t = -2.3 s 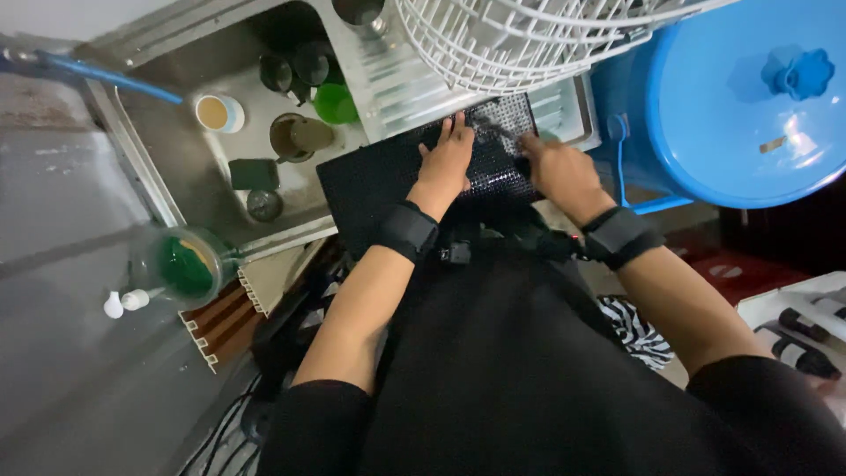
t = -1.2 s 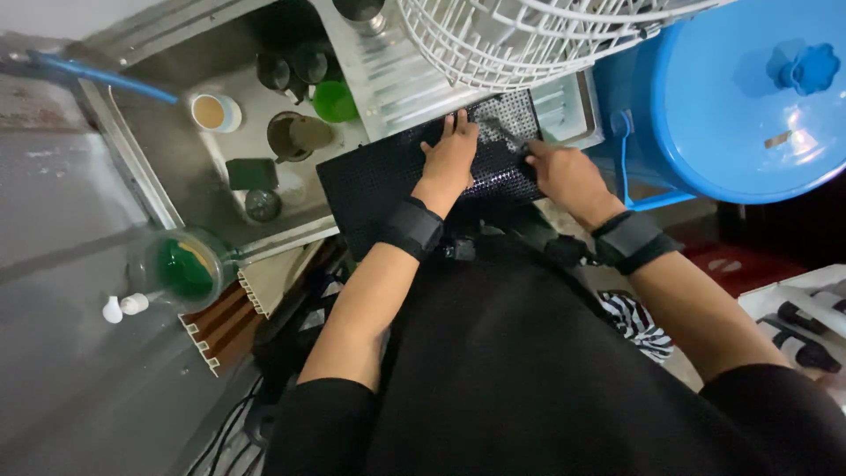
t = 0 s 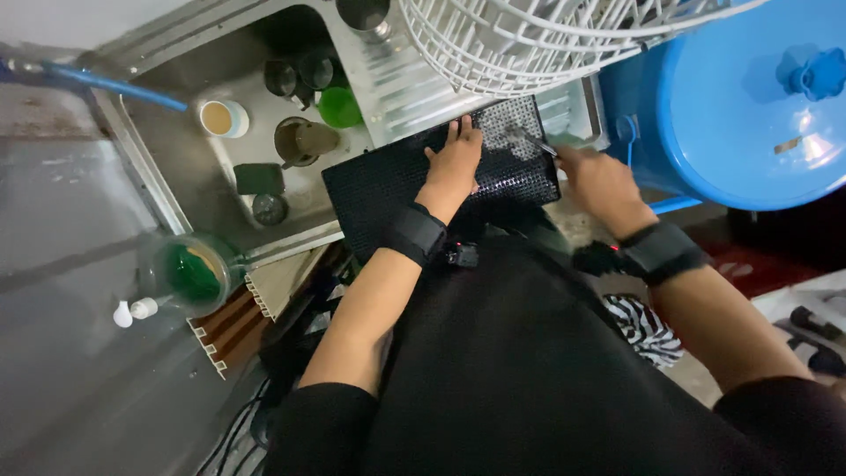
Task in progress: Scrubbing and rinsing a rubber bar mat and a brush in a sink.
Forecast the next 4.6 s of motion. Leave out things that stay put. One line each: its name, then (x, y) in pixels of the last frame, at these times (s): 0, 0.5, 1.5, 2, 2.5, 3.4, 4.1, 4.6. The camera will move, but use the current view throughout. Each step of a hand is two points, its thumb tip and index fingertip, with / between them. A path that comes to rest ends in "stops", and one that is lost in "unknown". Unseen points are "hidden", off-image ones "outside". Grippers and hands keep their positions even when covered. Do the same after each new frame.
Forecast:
small dark-handled scrub brush: (538, 143) (515, 158) (537, 138) (531, 168) (565, 177) (555, 138) (548, 149) (554, 154)
left hand: (470, 180)/(474, 135) (470, 181)/(474, 137) (467, 178)/(476, 135) (466, 179)/(474, 134) (483, 194)/(475, 134) (449, 127)/(432, 117) (487, 193)/(448, 111) (482, 192)/(445, 110)
right hand: (558, 167)/(556, 151) (541, 175)/(539, 159) (560, 167)/(557, 155) (558, 184)/(558, 172) (582, 192)/(585, 181) (560, 150)/(566, 145) (571, 172)/(573, 160) (582, 180)/(577, 165)

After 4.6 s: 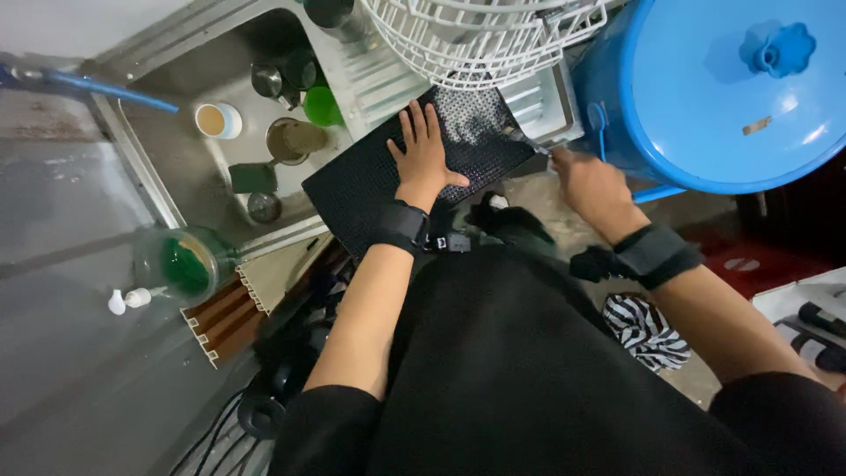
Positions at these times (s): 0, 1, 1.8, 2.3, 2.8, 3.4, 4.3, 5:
small dark-handled scrub brush: (533, 144) (534, 150) (542, 157) (540, 159) (520, 124) (535, 170) (540, 160) (526, 144)
right hand: (561, 169)/(556, 154) (559, 175)/(558, 164) (566, 183)/(566, 171) (562, 182)/(560, 168) (549, 151)/(546, 132) (562, 196)/(558, 171) (565, 194)/(562, 175) (543, 161)/(545, 153)

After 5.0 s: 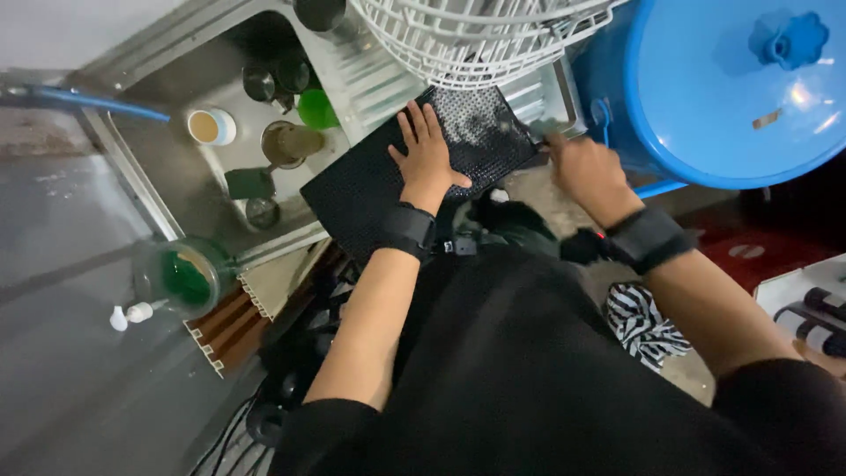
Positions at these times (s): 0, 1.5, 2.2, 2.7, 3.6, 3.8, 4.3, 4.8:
small dark-handled scrub brush: (529, 135) (520, 144) (486, 155) (501, 131) (467, 101) (454, 118) (468, 107) (471, 105)
right hand: (547, 152)/(548, 143) (545, 162)/(543, 149) (514, 168)/(513, 156) (516, 151)/(522, 139) (497, 125)/(490, 102) (489, 137)/(478, 113) (497, 128)/(491, 106) (499, 130)/(496, 115)

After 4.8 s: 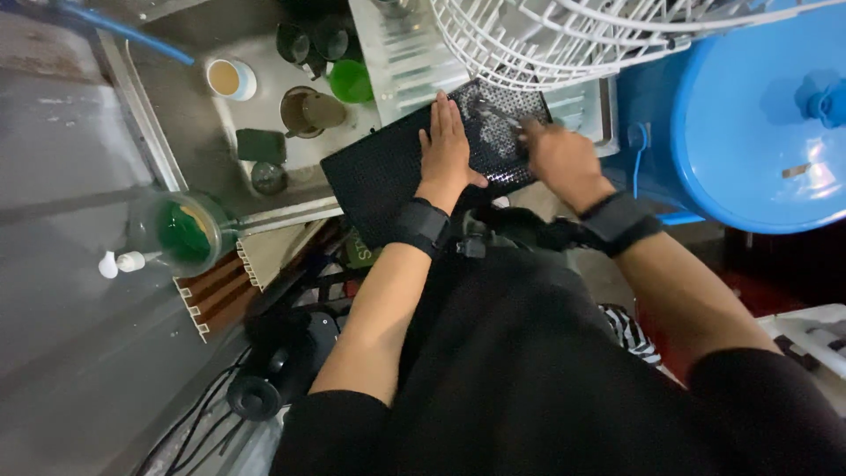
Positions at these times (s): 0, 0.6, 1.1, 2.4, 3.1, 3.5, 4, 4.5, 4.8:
small dark-handled scrub brush: (504, 116) (509, 134) (511, 124) (507, 162) (495, 158) (518, 158) (547, 148) (525, 121) (518, 120)
right hand: (528, 145)/(527, 130) (528, 158)/(526, 138) (530, 150)/(530, 137) (533, 178)/(533, 167) (527, 174)/(527, 164) (547, 172)/(548, 164) (571, 171)/(567, 154) (539, 142)/(538, 131) (529, 140)/(529, 121)

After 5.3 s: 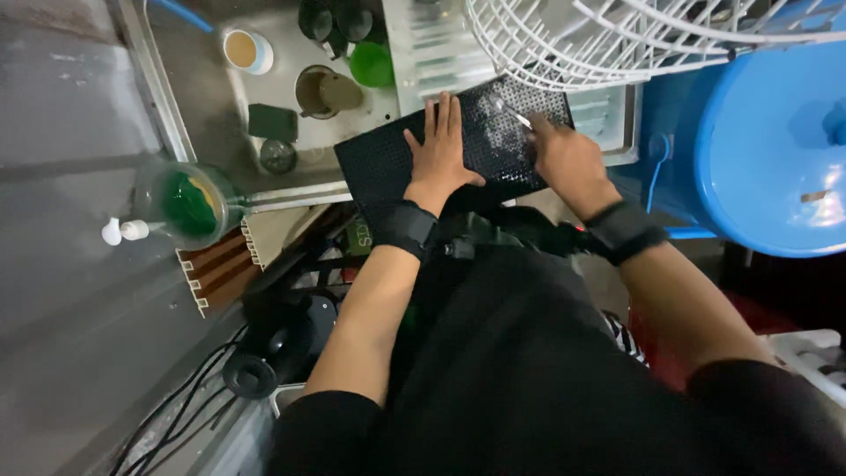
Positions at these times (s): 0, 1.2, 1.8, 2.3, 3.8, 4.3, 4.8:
small dark-handled scrub brush: (520, 118) (509, 121) (505, 133) (525, 143) (525, 154) (501, 154) (512, 165)
right hand: (535, 144)/(535, 131) (531, 140)/(526, 125) (535, 159)/(528, 138) (541, 163)/(540, 145) (541, 172)/(545, 159) (524, 174)/(530, 165) (543, 182)/(542, 170)

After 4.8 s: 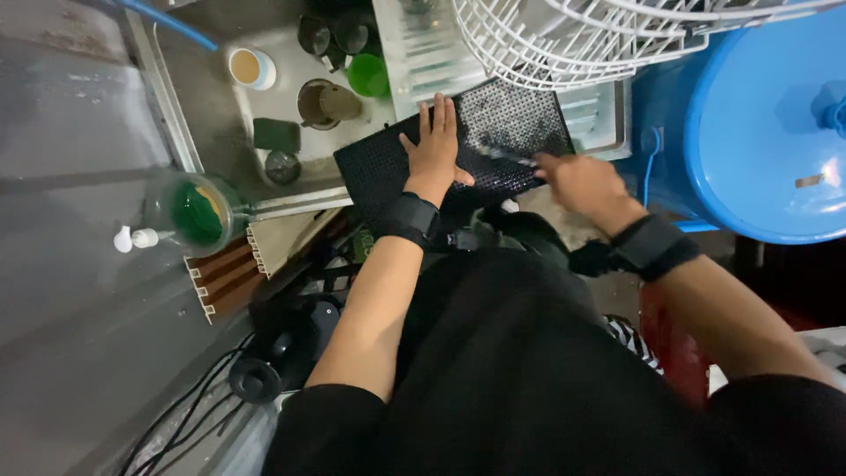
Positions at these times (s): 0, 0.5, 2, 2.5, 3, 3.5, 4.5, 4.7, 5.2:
black rubber bar mat: (452, 153) (454, 151) (453, 160) (449, 171) stops
small dark-handled scrub brush: (512, 157) (527, 145) (525, 151) (522, 159) (536, 155) (540, 152) (528, 148) (522, 157) (499, 153)
small pale green earbud: hidden hidden hidden hidden hidden hidden (415, 160) (413, 155) (391, 137)
left hand: (470, 184)/(452, 100) (468, 181)/(451, 98) (463, 176)/(450, 126) (459, 133)/(440, 119) (343, 323)/(325, 296) (381, 288)/(367, 251) (422, 173)/(420, 170) (420, 167)/(418, 170) (396, 149)/(402, 152)
right hand: (543, 173)/(541, 160) (553, 165)/(556, 154) (544, 170)/(545, 154) (548, 175)/(548, 157) (561, 172)/(562, 153) (564, 168)/(563, 149) (551, 161)/(554, 154) (545, 173)/(547, 162) (535, 162)/(525, 141)

